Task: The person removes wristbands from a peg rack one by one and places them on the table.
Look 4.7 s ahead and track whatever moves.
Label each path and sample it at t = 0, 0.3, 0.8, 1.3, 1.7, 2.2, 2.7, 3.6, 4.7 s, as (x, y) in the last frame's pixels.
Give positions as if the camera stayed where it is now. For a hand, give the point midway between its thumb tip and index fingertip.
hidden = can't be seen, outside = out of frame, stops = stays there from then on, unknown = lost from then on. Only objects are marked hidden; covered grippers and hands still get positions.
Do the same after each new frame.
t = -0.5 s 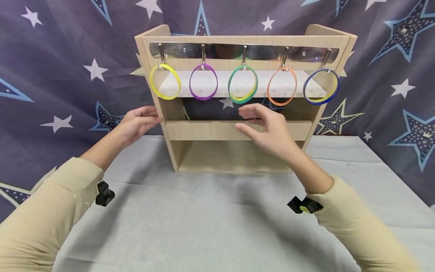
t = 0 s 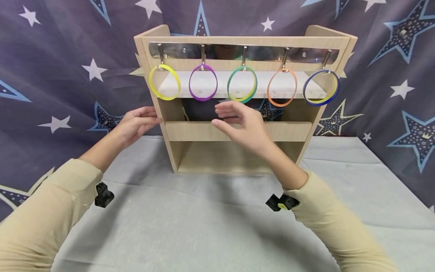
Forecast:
yellow wristband: (164, 82) (164, 82) (164, 82) (164, 82) (163, 83) (158, 83) (155, 77) (160, 105) (167, 133)
right hand: (210, 116) (199, 112) (181, 105) (177, 95) (171, 94) (166, 91) (167, 84) (173, 103) (176, 130)

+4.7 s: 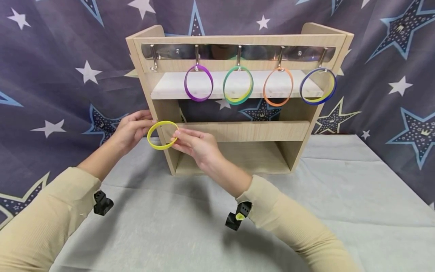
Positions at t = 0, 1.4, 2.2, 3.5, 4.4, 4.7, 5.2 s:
yellow wristband: (163, 135) (164, 168) (164, 182) (169, 198) stops
right hand: (172, 131) (170, 163) (169, 176) (173, 191) (176, 183) (180, 174) (183, 161)

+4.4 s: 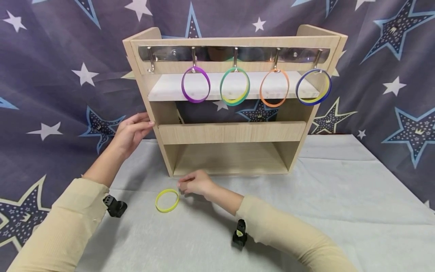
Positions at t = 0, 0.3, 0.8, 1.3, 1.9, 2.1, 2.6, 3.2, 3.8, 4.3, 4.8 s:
right hand: (174, 185) (178, 176) (181, 162) (185, 150) (190, 141) (191, 136) (194, 121) (194, 110) (202, 102) (198, 99) (198, 101)

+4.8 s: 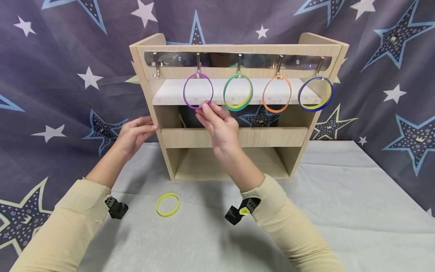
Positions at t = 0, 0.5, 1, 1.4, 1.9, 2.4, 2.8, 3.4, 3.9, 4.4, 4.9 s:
purple wristband: (198, 91) (197, 90) (196, 89) (190, 99) (182, 120) (183, 134) (185, 139) (188, 146) (193, 155) (196, 159) (200, 168)
right hand: (201, 105) (202, 102) (200, 101) (198, 107) (192, 124) (191, 136) (195, 141) (195, 147) (199, 155) (202, 158) (205, 168)

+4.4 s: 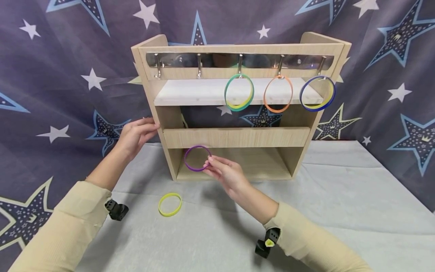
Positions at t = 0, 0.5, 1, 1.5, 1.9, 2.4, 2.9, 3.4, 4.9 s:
purple wristband: (198, 159) (202, 168) (202, 182) (197, 195) (194, 203) stops
right hand: (204, 158) (206, 168) (206, 181) (202, 192) (198, 198) (198, 198) (203, 196) (212, 180) (236, 128)

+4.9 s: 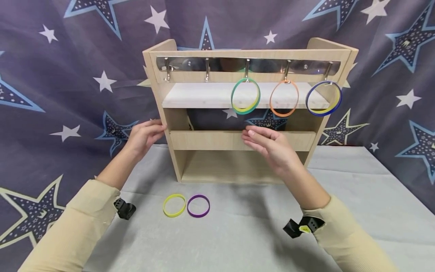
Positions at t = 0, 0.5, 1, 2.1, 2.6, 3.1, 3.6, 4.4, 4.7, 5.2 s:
green wristband: (245, 97) (245, 97) (245, 97) (245, 96) (244, 95) (246, 93) (252, 87) (238, 106) (232, 118) (224, 131)
right hand: (242, 131) (249, 120) (250, 113) (246, 111) (244, 112) (248, 106) (253, 101) (247, 111) (241, 120) (233, 132)

